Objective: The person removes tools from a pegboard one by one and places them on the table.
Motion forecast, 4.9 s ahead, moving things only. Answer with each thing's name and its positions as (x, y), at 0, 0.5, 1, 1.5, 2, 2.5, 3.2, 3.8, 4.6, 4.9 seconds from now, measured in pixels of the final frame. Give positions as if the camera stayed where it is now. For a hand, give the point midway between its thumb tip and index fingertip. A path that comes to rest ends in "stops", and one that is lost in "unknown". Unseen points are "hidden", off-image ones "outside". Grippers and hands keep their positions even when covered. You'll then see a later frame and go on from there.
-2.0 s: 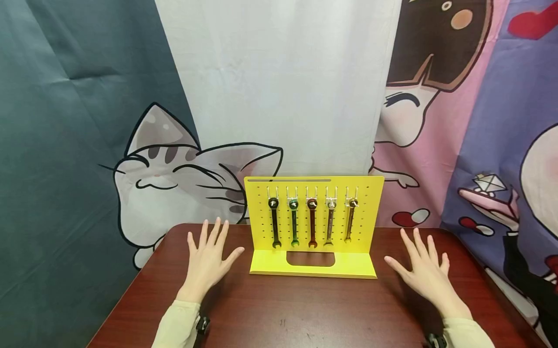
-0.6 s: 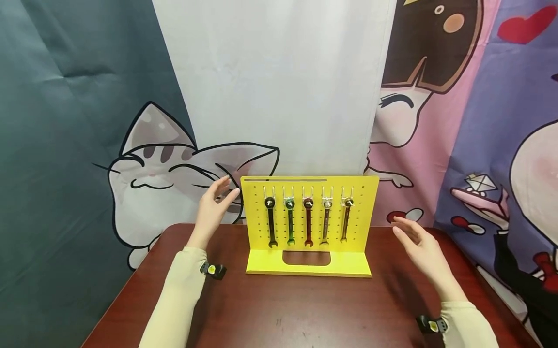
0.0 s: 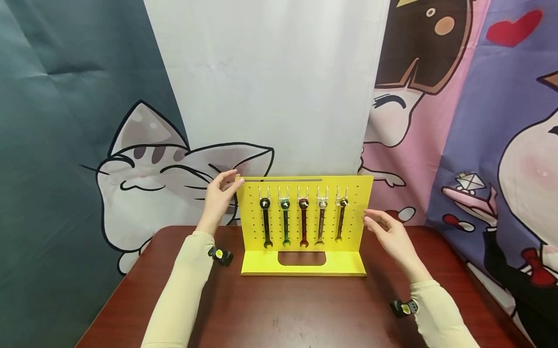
gold wrench: (341, 220) (341, 220) (341, 222) (342, 225) (342, 225) (344, 226) (352, 226) (371, 222) (381, 237) (379, 249)
right hand: (365, 216) (347, 215) (342, 213) (342, 214) (342, 215) (344, 216) (352, 218) (371, 214) (379, 226) (376, 236)

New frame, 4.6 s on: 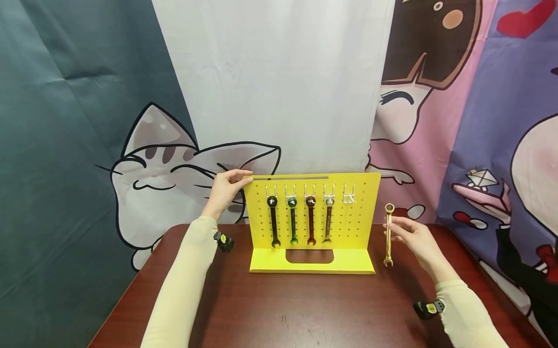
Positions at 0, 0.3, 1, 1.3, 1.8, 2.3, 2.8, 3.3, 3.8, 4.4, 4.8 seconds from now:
gold wrench: (389, 235) (387, 247) (387, 265) (387, 269) stops
right hand: (387, 223) (385, 234) (382, 254) (383, 259) (382, 263) (382, 262) (383, 264) (382, 254) (356, 227) (330, 217) (326, 216)

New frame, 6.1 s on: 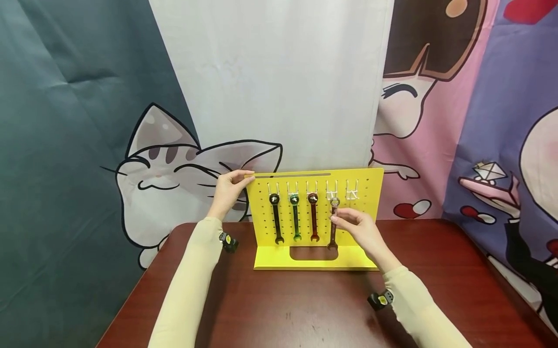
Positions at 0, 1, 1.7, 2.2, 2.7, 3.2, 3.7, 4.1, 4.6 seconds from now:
silver wrench: (334, 223) (372, 207) (400, 202) (409, 207) (409, 215) (405, 237) (404, 255) (403, 260) (402, 265)
right hand: (332, 216) (372, 198) (401, 191) (411, 195) (409, 204) (403, 222) (399, 242) (399, 248) (398, 255)

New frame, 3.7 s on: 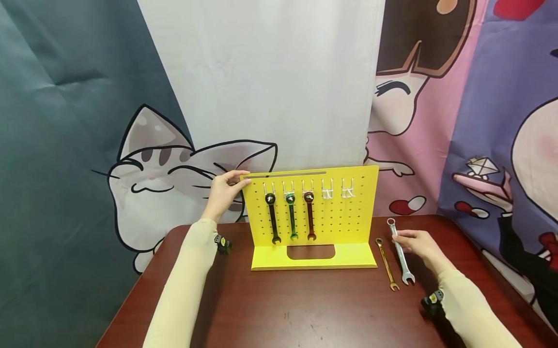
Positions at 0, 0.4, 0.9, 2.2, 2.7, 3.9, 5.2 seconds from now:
silver wrench: (400, 251) (400, 257) (399, 262) (400, 267) stops
right hand: (395, 239) (395, 245) (394, 252) (397, 257) (397, 256) (380, 231) (330, 211)

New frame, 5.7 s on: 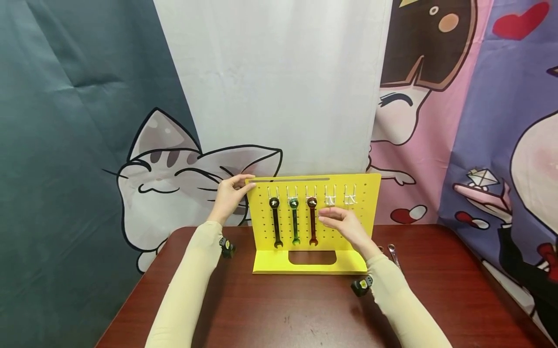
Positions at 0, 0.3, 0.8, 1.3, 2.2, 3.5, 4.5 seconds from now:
red wrench: (313, 221) (313, 221) (313, 222) (313, 222) (318, 226) (371, 216) (422, 224)
right hand: (319, 216) (315, 215) (310, 213) (311, 213) (317, 215) (371, 203) (418, 202)

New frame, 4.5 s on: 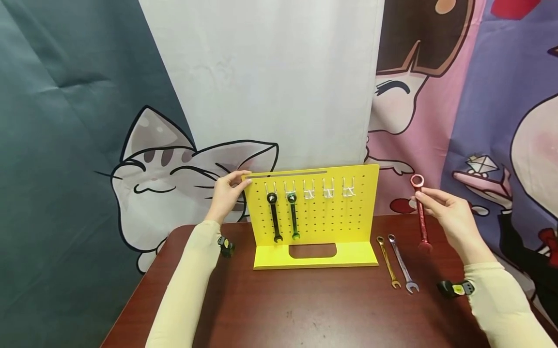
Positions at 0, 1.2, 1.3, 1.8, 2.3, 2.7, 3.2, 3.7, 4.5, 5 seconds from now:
red wrench: (422, 215) (436, 250) (436, 255) (429, 264) (424, 269) stops
right hand: (417, 193) (424, 230) (424, 235) (421, 246) (414, 252) stops

